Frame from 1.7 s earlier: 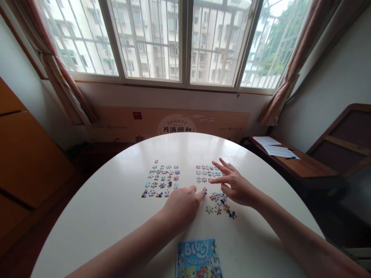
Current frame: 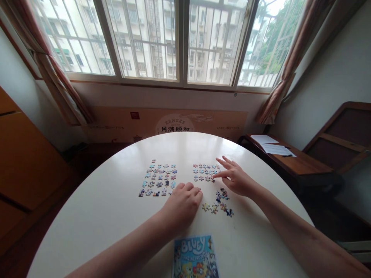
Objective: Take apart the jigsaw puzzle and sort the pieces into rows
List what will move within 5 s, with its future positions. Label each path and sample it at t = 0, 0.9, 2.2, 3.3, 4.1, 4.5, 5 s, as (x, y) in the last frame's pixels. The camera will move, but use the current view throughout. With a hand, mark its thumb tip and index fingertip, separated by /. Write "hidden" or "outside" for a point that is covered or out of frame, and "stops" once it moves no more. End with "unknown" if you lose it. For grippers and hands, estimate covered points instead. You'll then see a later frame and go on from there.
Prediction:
blue and white puzzle piece: (224, 196) (224, 196) (224, 196) (224, 196) (217, 192) (203, 186) (203, 186)
left hand: (197, 202)/(203, 199) (195, 200)/(200, 193) (191, 211)/(201, 192) (194, 204)/(202, 191) (194, 201)/(201, 191) stops
right hand: (224, 178)/(213, 177) (229, 181)/(219, 185) (226, 185)/(224, 186) (225, 179)/(223, 180) (219, 191)/(216, 192) (205, 185)/(203, 188) (210, 192)/(210, 194)

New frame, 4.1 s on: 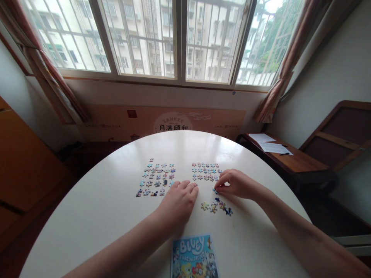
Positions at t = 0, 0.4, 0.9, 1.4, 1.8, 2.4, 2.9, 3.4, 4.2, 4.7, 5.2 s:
blue and white puzzle piece: (216, 191) (202, 186) stops
yellow-green puzzle piece: (205, 206) (205, 206) (205, 206) (207, 205) (207, 198) (208, 188) stops
navy and cream puzzle piece: (217, 199) (217, 199) (217, 199) (217, 200) (215, 191) (216, 188) stops
orange patterned puzzle piece: (222, 205) (222, 205) (222, 205) (222, 205) (222, 205) (222, 205) (222, 205) (222, 205) (222, 205) (224, 188) (220, 185)
left hand: (193, 200)/(199, 190) (193, 200)/(199, 191) (191, 198)/(200, 192) (200, 212)/(203, 217) (205, 210)/(211, 204) (211, 202)/(210, 190) (212, 201)/(211, 187) (209, 200)/(212, 188) (210, 214)/(209, 219) (209, 211)/(207, 214) (201, 211)/(211, 205)
right hand: (218, 190)/(215, 192) (203, 185)/(202, 188) (209, 192)/(208, 194) (221, 200)/(219, 203) (218, 188)/(216, 191) (220, 191)/(217, 194) (217, 188)/(214, 190) (221, 188)/(220, 190) (223, 181)/(222, 183) (228, 191)/(224, 191) (229, 207)/(230, 204)

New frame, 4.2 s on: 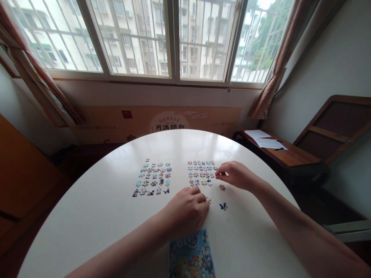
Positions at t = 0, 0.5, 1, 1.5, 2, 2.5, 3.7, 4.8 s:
orange patterned puzzle piece: (222, 188) (219, 185) (216, 182) stops
yellow patterned puzzle piece: (209, 201) (208, 200) (209, 197) (215, 198) (225, 184) (222, 183) stops
dark blue puzzle piece: (224, 206) (224, 206) (224, 206) (231, 191) (237, 193) (236, 193) (235, 192) (236, 187)
left hand: (206, 210)/(205, 215) (204, 207)/(202, 210) (197, 208)/(207, 202) (205, 208)/(211, 204) (215, 187)/(223, 188) (207, 177)/(215, 177) (186, 223)/(185, 229) (190, 232)/(186, 231)
right hand: (218, 178)/(217, 180) (223, 187)/(219, 188) (223, 202)/(225, 199) (232, 190)/(236, 188) (238, 192)/(242, 188) (233, 187)/(237, 186) (244, 194)/(242, 194) (242, 190)/(239, 189)

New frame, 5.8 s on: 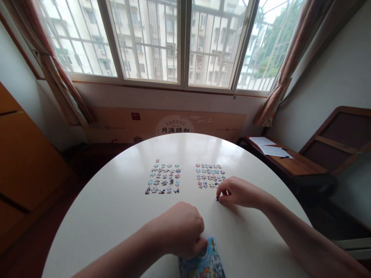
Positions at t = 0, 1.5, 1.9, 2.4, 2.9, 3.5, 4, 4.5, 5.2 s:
dark blue puzzle piece: (218, 198) (202, 194) stops
left hand: (202, 242)/(191, 241) (210, 237)/(191, 239) (206, 228)/(188, 234) (207, 229)/(189, 234) (137, 156)/(140, 167) (130, 159)/(138, 167) (142, 159)/(142, 171) (161, 166)/(158, 178) (206, 179)/(205, 167)
right hand: (223, 199)/(219, 200) (209, 185)/(210, 189) (224, 166)/(223, 171) (228, 163)/(226, 168) (234, 159)/(231, 163) (231, 160)/(228, 166) (236, 157)/(232, 161) (230, 162)/(225, 161) (213, 173)/(210, 162)

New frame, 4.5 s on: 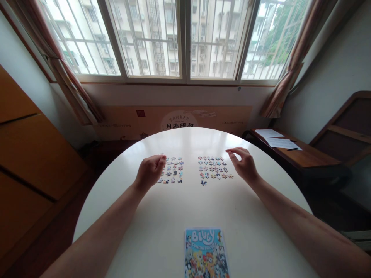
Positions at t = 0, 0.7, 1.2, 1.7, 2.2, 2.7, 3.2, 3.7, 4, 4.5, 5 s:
dark blue puzzle piece: (203, 183) (203, 183) (203, 183) (203, 183) (203, 183) (203, 183) (203, 183) (203, 183) (218, 174) (217, 168) (205, 175)
left hand: (164, 158)/(162, 169) (207, 169)/(206, 159) (212, 166)/(208, 157) (212, 164)/(209, 156) (212, 160)/(208, 153) (211, 160)/(208, 152) (208, 155)/(206, 149) (205, 172)/(210, 169) (210, 181)/(214, 176) (210, 173)/(215, 169) (189, 178)/(188, 187)
right hand: (231, 153)/(226, 153) (214, 164)/(212, 154) (214, 166)/(210, 157) (213, 165)/(210, 156) (213, 161)/(210, 153) (213, 160)/(210, 151) (213, 156)/(211, 148) (225, 159)/(217, 157) (227, 178)/(216, 175) (226, 171)/(216, 167) (244, 152)/(235, 149)

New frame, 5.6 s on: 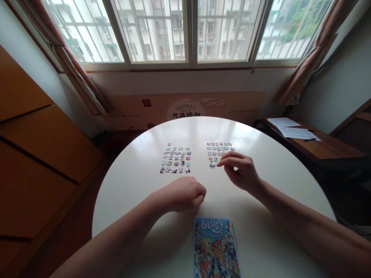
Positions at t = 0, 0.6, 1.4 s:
left hand: (197, 197)/(195, 206) (171, 162)/(176, 159) (168, 160)/(175, 159)
right hand: (226, 165)/(217, 170) (235, 158)/(227, 160) (227, 162)/(219, 166)

